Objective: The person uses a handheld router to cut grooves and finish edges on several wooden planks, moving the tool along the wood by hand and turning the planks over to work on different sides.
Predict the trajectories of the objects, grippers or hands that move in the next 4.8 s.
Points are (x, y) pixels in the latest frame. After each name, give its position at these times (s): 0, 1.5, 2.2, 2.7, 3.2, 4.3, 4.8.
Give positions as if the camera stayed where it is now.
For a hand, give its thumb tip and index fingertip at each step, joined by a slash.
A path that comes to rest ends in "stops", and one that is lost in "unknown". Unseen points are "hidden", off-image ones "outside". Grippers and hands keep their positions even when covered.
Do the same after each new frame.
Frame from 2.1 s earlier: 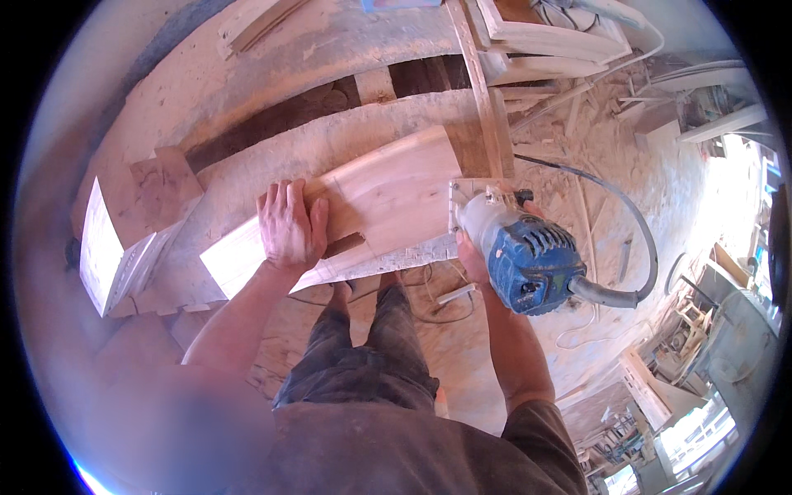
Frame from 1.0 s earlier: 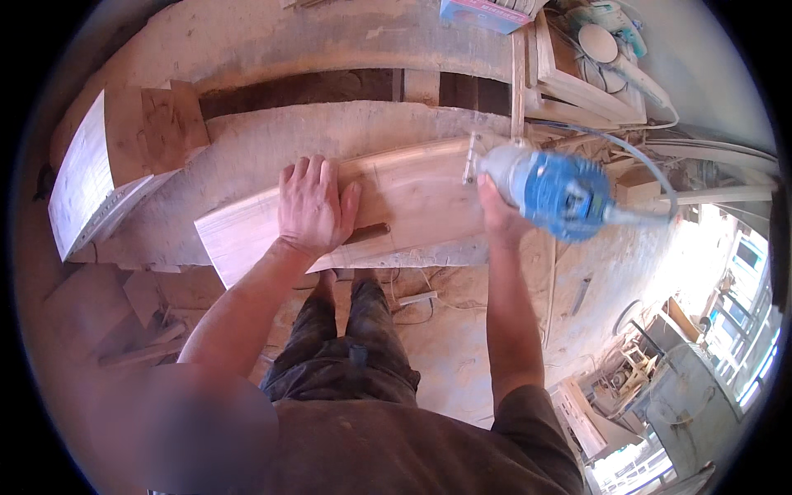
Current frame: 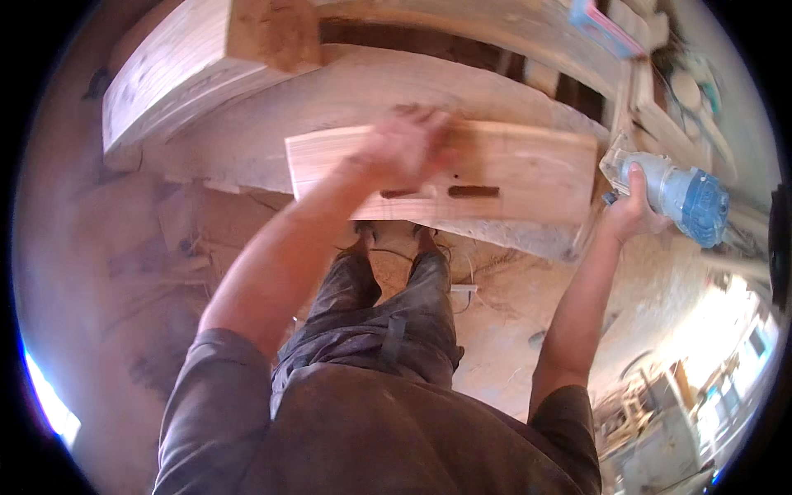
blue and silver corded trim router: (674, 196) (326, 294) (506, 263) (628, 219) (556, 308) (418, 341) (431, 338)
curved wooden plank with long groove and two slots: (445, 171) (419, 176) (436, 176) (448, 171) (443, 167) (419, 117) (423, 139)
left hand: (451, 153)/(448, 113) (404, 147)/(415, 125) (392, 159)/(411, 128) (382, 163)/(395, 129) (384, 158)/(394, 122) (396, 140)/(418, 64) (395, 167)/(413, 83)
right hand: (640, 161)/(679, 179) (323, 252)/(349, 266) (479, 208)/(514, 237) (609, 175)/(630, 225) (542, 260)/(557, 301) (400, 319)/(419, 334) (403, 317)/(428, 331)

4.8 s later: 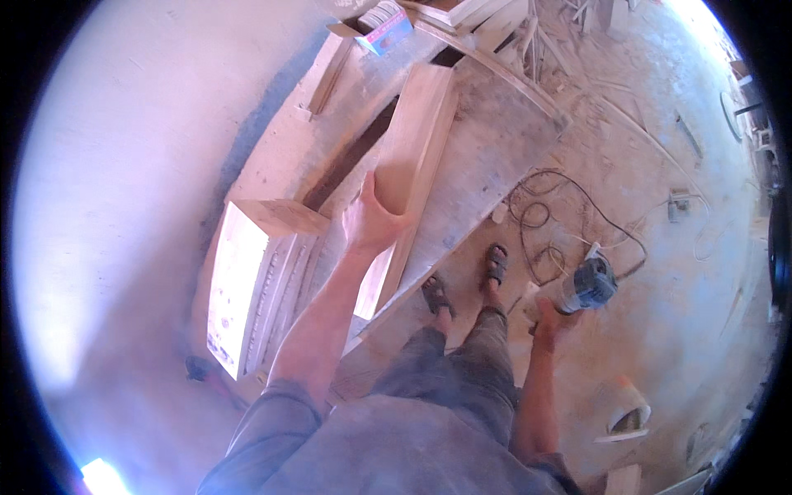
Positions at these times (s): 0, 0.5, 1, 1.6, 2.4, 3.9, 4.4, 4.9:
blue and silver corded trim router: (579, 287) (530, 251) (471, 305) (437, 326) (485, 88) (579, 94) (548, 113) (556, 103)
curved wooden plank with long groove and two slots: (403, 186) (418, 197) (425, 204) (422, 198) (425, 177) (415, 199) stops
left hand: (409, 213)/(367, 172) (400, 190)/(392, 169) (406, 190)/(408, 168) (396, 191)/(404, 176) (400, 207)/(402, 187) (451, 184)/(410, 155) stops
right hand: (544, 298)/(574, 287) (471, 263)/(514, 242) (422, 297)/(440, 281) (401, 306)/(425, 296) (437, 101)/(496, 83) (536, 120)/(560, 88) (509, 149)/(505, 135) (518, 142)/(510, 101)

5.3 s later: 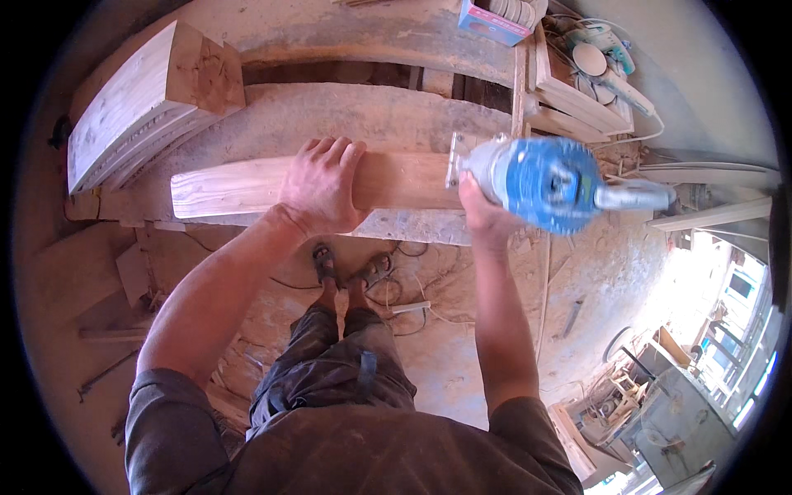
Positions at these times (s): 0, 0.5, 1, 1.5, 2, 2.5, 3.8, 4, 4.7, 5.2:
blue and silver corded trim router: (530, 179) (583, 208) (566, 265) (176, 175) (173, 158) (200, 191) (484, 376) (441, 378) (333, 253) (320, 298)
curved wooden plank with long groove and two slots: (322, 183) (314, 183) (334, 179) (275, 197) (280, 187) (304, 198) (360, 170) (349, 151) (329, 171) (335, 167)
left hand: (365, 197)/(363, 148) (358, 197)/(355, 148) (395, 195)/(396, 153) (297, 230)/(310, 191) (293, 215)/(309, 178) (285, 180)/(292, 146) (256, 222)/(269, 163) (269, 183)/(270, 127) (291, 149)/(300, 124) (288, 147)/(297, 128)
right hand: (464, 172)/(488, 153) (536, 190)/(583, 187) (493, 233)/(570, 218) (172, 205)/(177, 140) (175, 192)/(174, 140) (194, 219)/(188, 167) (453, 368)/(484, 359) (410, 368)/(442, 367) (285, 227)/(316, 231) (282, 265)/(316, 276)

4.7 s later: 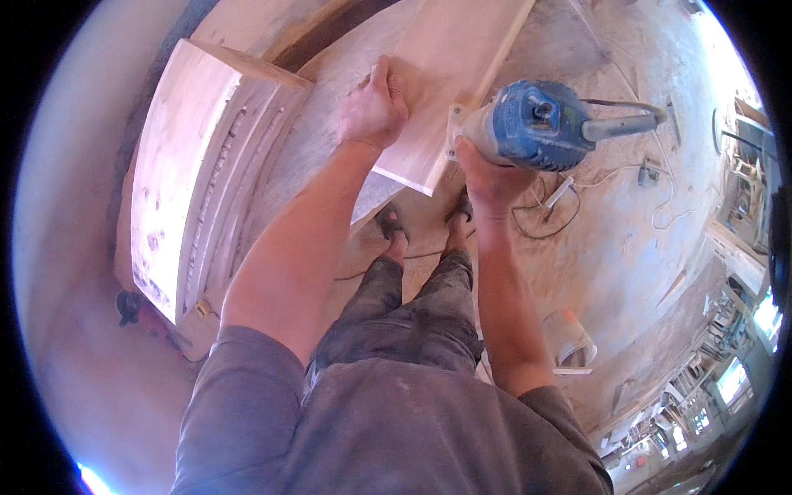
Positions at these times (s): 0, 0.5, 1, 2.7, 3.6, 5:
blue and silver corded trim router: (526, 127) (540, 185) (588, 246) (606, 81) (607, 82) (660, 154)
curved wooden plank with long groove and two slots: (448, 77) (452, 68) (452, 52) (464, 93) (466, 96) (428, 58)
left hand: (398, 81)/(382, 62) (393, 83)/(381, 69) (469, 130)/(419, 62) (488, 85)/(459, 48) (485, 84)/(455, 48) (458, 67)/(436, 29)
right hand: (459, 144)/(496, 120) (480, 184)/(519, 170) (549, 248)/(581, 239) (583, 39)/(580, 45) (591, 43)/(562, 41) (640, 165)/(652, 150)

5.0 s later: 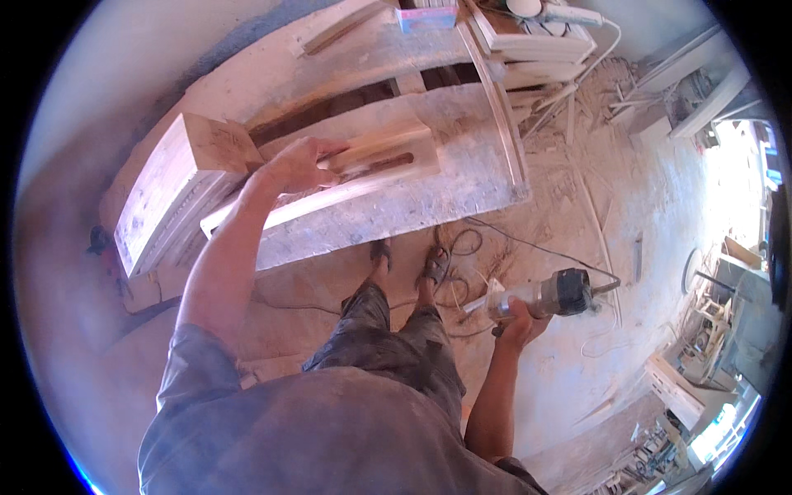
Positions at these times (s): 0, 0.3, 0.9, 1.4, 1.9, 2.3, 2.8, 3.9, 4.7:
blue and silver corded trim router: (547, 296) (553, 287) (573, 271) (582, 244) (583, 287) (590, 349) (580, 305) (574, 177) (616, 132)
curved wooden plank with long groove and two slots: (324, 177) (323, 191) (313, 181) (355, 191) (371, 196) (402, 179) (397, 145) (405, 154) (411, 152)
left hand: (339, 190)/(347, 150) (348, 189)/(341, 160) (351, 181)/(353, 133) (377, 205)/(364, 153) (390, 208)/(338, 188) (412, 150)/(378, 202) (408, 146)/(357, 138) (435, 169)/(433, 122) (432, 171)/(427, 122)
right hand: (514, 301)/(543, 289) (517, 296)/(546, 280) (548, 284)/(567, 260) (551, 257)/(561, 235) (550, 300)/(574, 277) (562, 348)/(586, 336) (553, 308)/(577, 298) (517, 177)/(542, 152) (572, 122)/(605, 121)

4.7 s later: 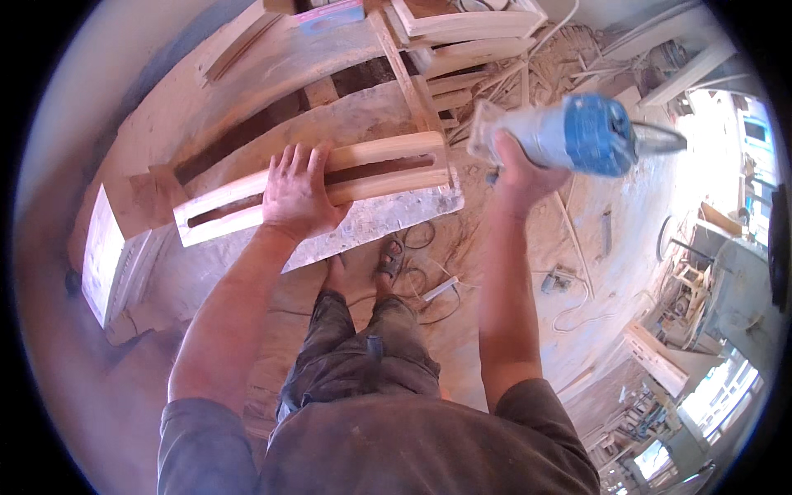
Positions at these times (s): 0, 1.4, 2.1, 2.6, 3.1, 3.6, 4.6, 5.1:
blue and silver corded trim router: (563, 136) (522, 308) (523, 300) (513, 278) (502, 295) (495, 273) (450, 222) (440, 215)
curved wooden plank with long groove and two slots: (312, 186) (272, 99) (197, 107) (197, 107) (197, 107) (197, 107) (197, 107) hidden
curved wooden plank with dark knots: (103, 254) (103, 254) (103, 254) (112, 269) (214, 243) (282, 222) stops
left hand: (340, 198)/(327, 148) (281, 122)/(311, 67) (136, 233)/(115, 174) (123, 307)/(98, 255) (223, 284)/(207, 221) (306, 206)/(276, 170) (300, 201)/(276, 174) (296, 193)/(271, 170)
right hand: (501, 128)/(550, 120) (492, 303)/(522, 298) (484, 290)/(509, 276) (473, 282)/(490, 268) (455, 299)/(497, 281) (443, 277)/(484, 258) (403, 221)/(411, 198) (389, 205)/(393, 187)

